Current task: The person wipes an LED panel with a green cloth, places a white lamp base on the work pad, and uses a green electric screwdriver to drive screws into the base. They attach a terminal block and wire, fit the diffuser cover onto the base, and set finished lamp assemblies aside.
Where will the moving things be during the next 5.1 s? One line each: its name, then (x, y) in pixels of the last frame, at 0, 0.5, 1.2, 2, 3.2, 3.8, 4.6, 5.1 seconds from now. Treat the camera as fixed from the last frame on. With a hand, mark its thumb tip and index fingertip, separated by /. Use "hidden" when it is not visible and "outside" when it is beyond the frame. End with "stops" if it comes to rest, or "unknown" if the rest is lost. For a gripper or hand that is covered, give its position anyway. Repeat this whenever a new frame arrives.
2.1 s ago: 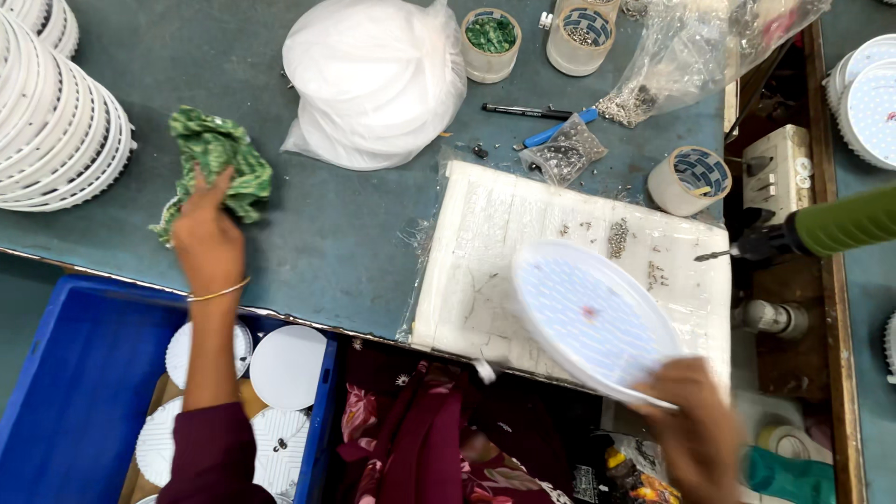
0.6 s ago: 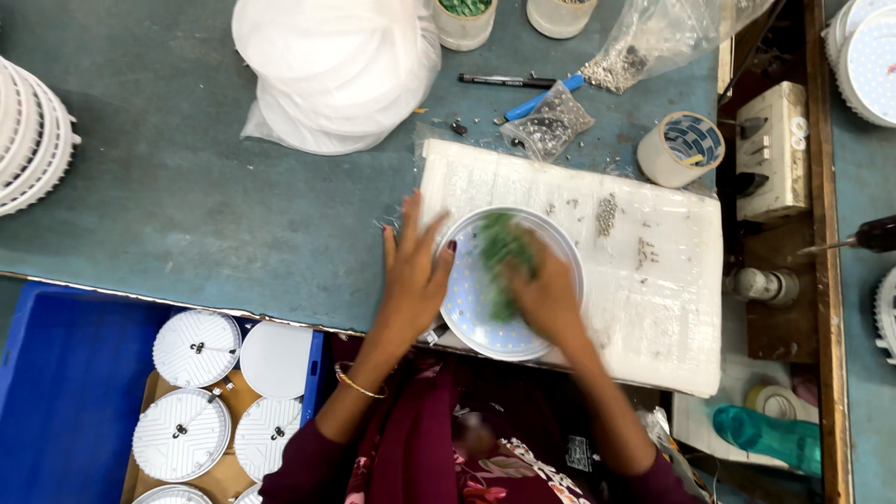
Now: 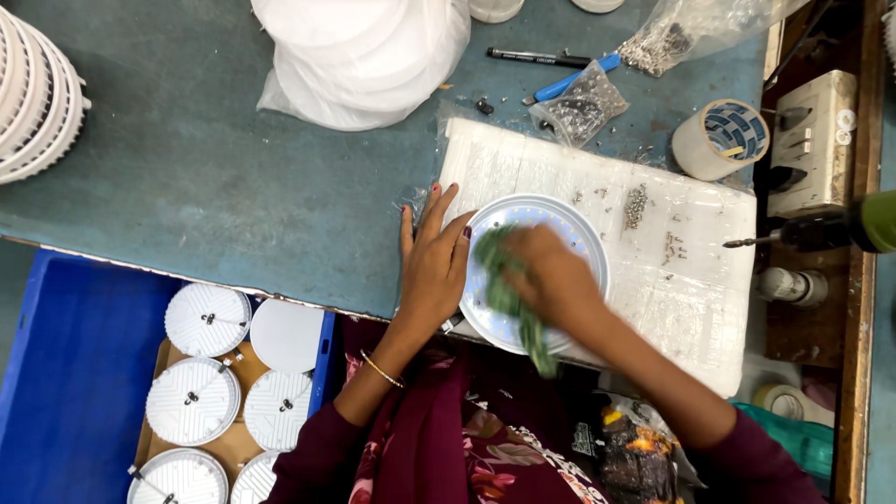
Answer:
green patterned cloth: (507, 283) (513, 240) (484, 268) (215, 189) stops
round white LED lamp base: (532, 274) (537, 268) (558, 251) (561, 238) (517, 268) (536, 251) stops
green electric screwdriver: (847, 228) (847, 228) (847, 228) (847, 228) (847, 228) (847, 228) (806, 244) (776, 255)
left hand: (463, 237)/(474, 214) (468, 229)/(481, 206) (476, 256)/(464, 191) (405, 218)/(399, 170) (472, 329)/(466, 206) (500, 321)/(511, 215) (522, 301)/(540, 265) (516, 314)/(534, 293)
right hand: (502, 270)/(497, 244) (503, 229)/(509, 206) (515, 278)/(542, 208) (650, 285)/(644, 258) (518, 230)/(504, 207) (541, 279)/(549, 267) unknown

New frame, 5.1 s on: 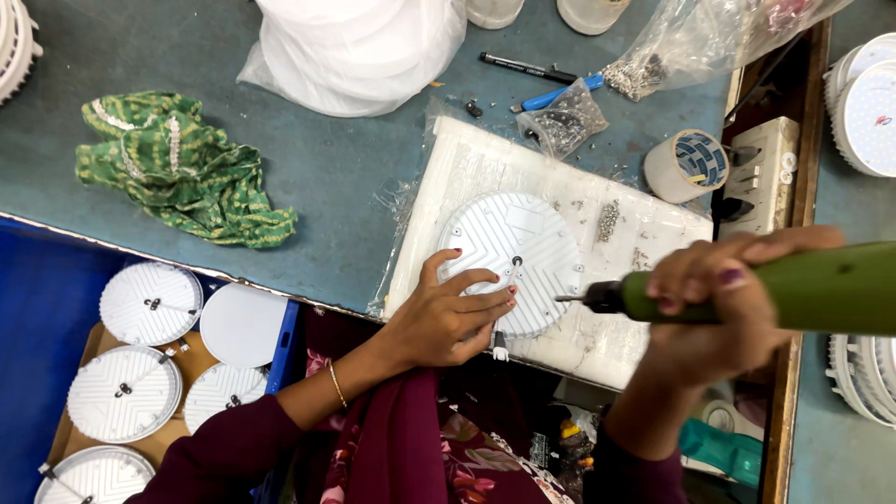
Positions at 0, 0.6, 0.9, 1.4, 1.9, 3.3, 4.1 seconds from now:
green electric screwdriver: (756, 291) (670, 242) (656, 245) (670, 252) (658, 241) (843, 261) hidden
left hand: (488, 328)/(507, 308) (488, 331)/(506, 314) (483, 336)/(507, 316) (480, 335)/(509, 317) (480, 336)/(509, 318) (471, 333)/(499, 323) (471, 339)/(500, 327)
right hand: (734, 263)/(766, 255) (637, 232)/(663, 232) (617, 233)/(644, 232) (647, 223)/(669, 218) (609, 223)/(636, 217) (537, 155)/(527, 144) (527, 227)/(522, 214)

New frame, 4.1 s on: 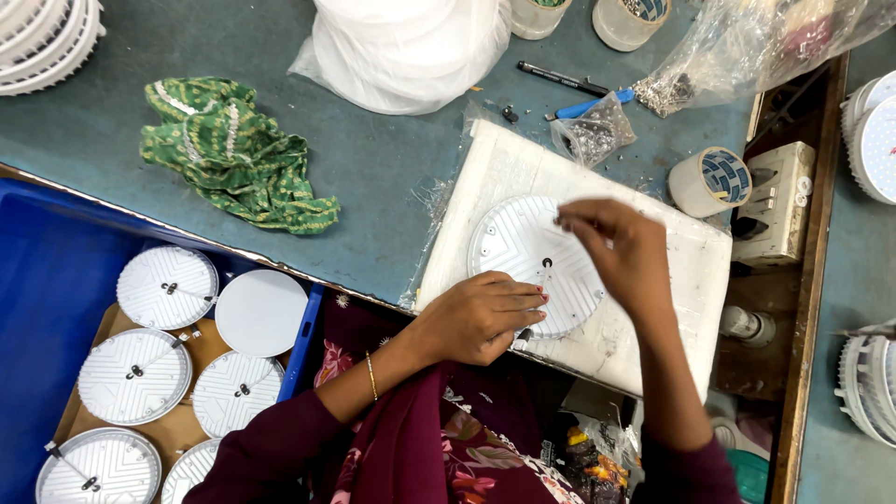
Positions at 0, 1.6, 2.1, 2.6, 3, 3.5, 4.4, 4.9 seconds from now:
green electric screwdriver: hidden (886, 317) (789, 300) (743, 273) (731, 271) (735, 267) (719, 279) (708, 271)
small black wire clamp: (560, 221) (550, 277) stops
left hand: (508, 329)/(538, 318) (540, 282)/(540, 277) (542, 283)/(542, 277) (545, 286)/(545, 278) (544, 285)/(545, 279) (544, 288)/(544, 277) (543, 290)/(544, 279) (511, 232)/(532, 190)
right hand: (571, 222)/(567, 209) (890, 301)/outside outside/(890, 259) (852, 339)/(722, 257) (827, 347)/(703, 255) (835, 352)/(711, 249) (719, 238)/(729, 245) (708, 245)/(750, 257)

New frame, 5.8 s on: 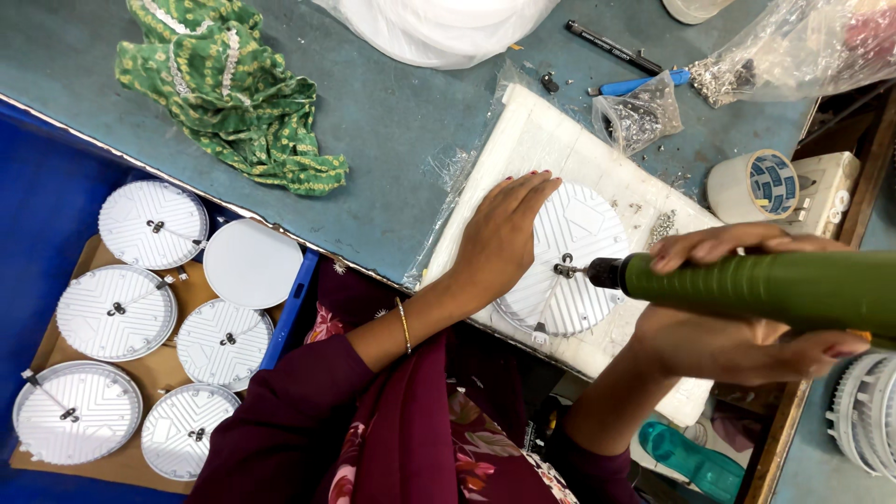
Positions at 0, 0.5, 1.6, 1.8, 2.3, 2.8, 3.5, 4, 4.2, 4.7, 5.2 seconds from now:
green patterned cloth: (227, 95) (227, 95) (267, 60) (276, 77) stops
green electric screwdriver: (756, 286) (767, 287) (773, 294) (770, 298) (749, 299) (753, 308) (752, 312) (763, 298) (750, 307) (738, 309) (816, 323)
left hand: (522, 218)/(551, 180) (523, 214)/(550, 172) (265, 111)/(269, 89) (483, 182)/(479, 138) (522, 220)/(556, 179) (523, 217)/(552, 180) (525, 219)/(553, 184) (528, 219)/(555, 185) (531, 220)/(556, 188) (532, 219)/(554, 187) (518, 242)/(544, 231)
right hand: (857, 370)/(762, 259) (853, 379)/(737, 259) (837, 395)/(723, 266) (836, 408)/(717, 279) (844, 444)/(735, 277) (831, 429)/(741, 283) (856, 420)/(759, 285) (859, 414)/(747, 279) (861, 451)/(751, 290) (806, 432)/(744, 282) outside/(838, 307)

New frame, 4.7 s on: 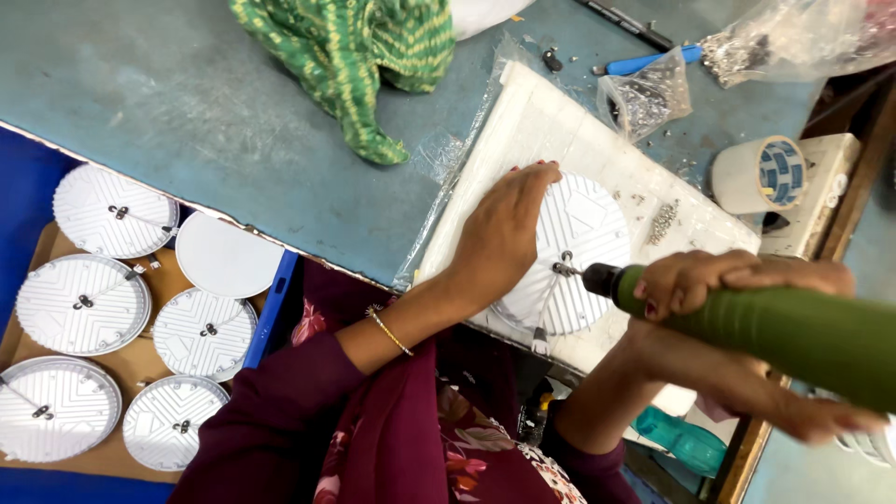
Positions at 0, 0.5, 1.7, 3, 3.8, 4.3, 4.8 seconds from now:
green patterned cloth: (350, 56) (350, 56) (350, 56) (350, 56) outside (134, 2) (134, 2)
round white LED lamp base: (559, 255) (557, 255) (552, 251) (529, 267) stops
green electric screwdriver: (756, 325) (825, 328) (841, 330) outside stops
left hand: (527, 208)/(551, 174) (512, 234)/(541, 224) (497, 228)/(522, 188) (475, 166)/(492, 147) (170, 55)/(151, 8) outside outside
right hand: (815, 448)/(751, 282) outside/(843, 306) (861, 397)/(748, 266) (643, 300)/(612, 265) (655, 335)/(643, 322) (652, 329)/(640, 316) (648, 326)/(639, 313)

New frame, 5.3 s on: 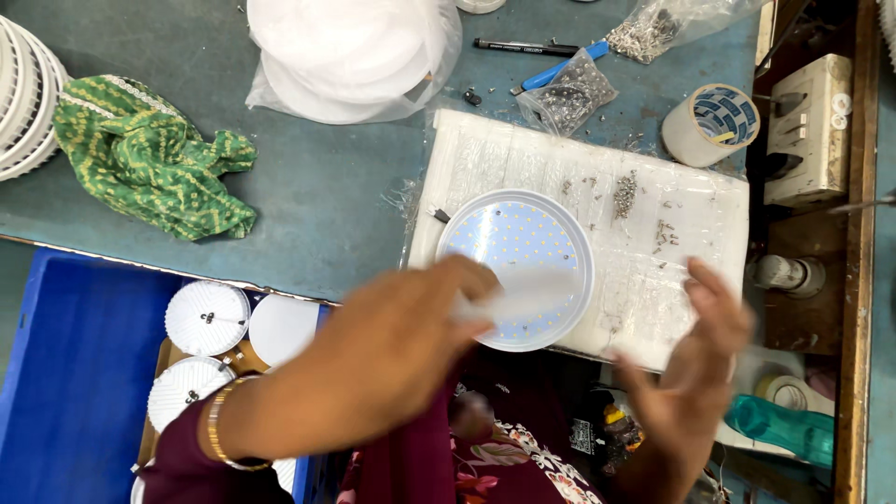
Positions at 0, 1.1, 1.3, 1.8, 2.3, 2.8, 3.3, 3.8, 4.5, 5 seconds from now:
round white LED lamp base: (515, 266) (557, 287) (553, 291) (556, 309) (557, 317) (558, 303) (561, 327) (556, 335) (477, 281) (523, 306)
round frosted diffuser cover: (515, 294) (548, 416) (540, 382) (541, 387) (547, 389) (572, 335) (567, 357) (566, 369) (480, 294) (532, 322)
left hand: (483, 323)/(483, 295) (548, 321)/(533, 268) (559, 328)/(545, 273) (549, 361)/(554, 290) (547, 369)/(552, 304) (549, 368)/(574, 291) (552, 370)/(584, 326) (546, 384)/(578, 344) (410, 268)/(414, 229) (498, 337)/(515, 286)
right hand: (634, 333)/(642, 307) (661, 448)/(654, 456) (634, 415)/(628, 420) (622, 412)/(617, 406) (624, 402)/(619, 393) (582, 329)/(614, 322) (586, 337)/(624, 347) (585, 349)/(628, 358) (543, 342)/(540, 313) (632, 215)/(630, 201)

